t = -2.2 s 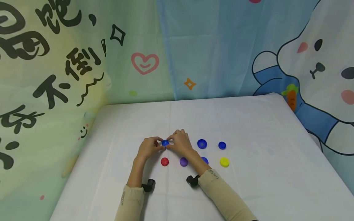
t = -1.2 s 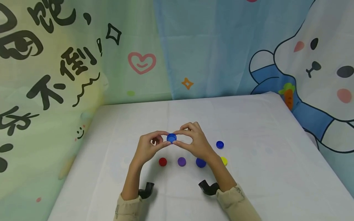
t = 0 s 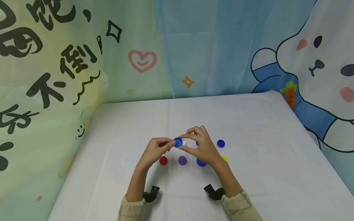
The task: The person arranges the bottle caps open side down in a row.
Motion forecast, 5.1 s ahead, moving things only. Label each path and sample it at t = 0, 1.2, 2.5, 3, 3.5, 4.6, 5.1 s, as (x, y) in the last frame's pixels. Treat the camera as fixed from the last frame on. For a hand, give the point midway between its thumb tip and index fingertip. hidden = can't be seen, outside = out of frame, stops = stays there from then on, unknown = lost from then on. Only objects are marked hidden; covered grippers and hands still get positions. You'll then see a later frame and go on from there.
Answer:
small blue bottle cap: (178, 142) (181, 142) (175, 138) (165, 137) (164, 141) hidden hidden
left hand: (180, 143) (183, 142) (177, 138) (169, 138) (168, 141) (182, 138) (185, 141)
right hand: (184, 142) (189, 143) (181, 138) (172, 137) (171, 140) (186, 135) (189, 141)

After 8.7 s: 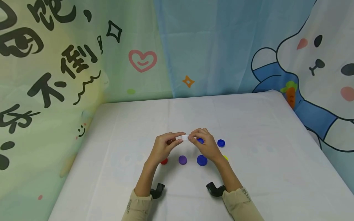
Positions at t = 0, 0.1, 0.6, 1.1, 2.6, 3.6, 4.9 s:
left hand: (188, 137) (188, 137) (186, 136) (185, 134) (199, 137) (202, 137) (200, 141)
right hand: (192, 138) (192, 138) (191, 137) (190, 134) (201, 135) (206, 138) (206, 142)

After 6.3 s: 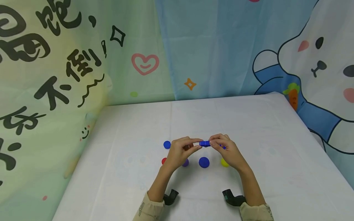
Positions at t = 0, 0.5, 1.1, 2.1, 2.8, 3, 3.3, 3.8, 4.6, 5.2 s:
small blue bottle cap: (223, 146) (223, 146) (223, 146) (223, 146) (223, 146) (223, 146) (222, 144) (221, 140) (215, 142) (212, 143)
left hand: (205, 143) (204, 141) (206, 139) (204, 146) (218, 140) (224, 142) (220, 147) (222, 140) (214, 141) (212, 144)
right hand: (212, 144) (211, 142) (211, 139) (210, 143) (224, 137) (227, 139) (228, 144) (226, 141) (221, 143) (218, 144)

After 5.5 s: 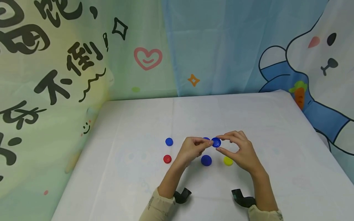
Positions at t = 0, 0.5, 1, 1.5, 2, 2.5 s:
small blue bottle cap: (216, 142) (215, 140) (217, 144) (218, 142) (221, 138) (227, 138)
left hand: (216, 143) (215, 139) (217, 144) (217, 143) (222, 139) (227, 137)
right hand: (221, 142) (223, 142) (222, 143) (223, 141) (226, 138) (230, 137)

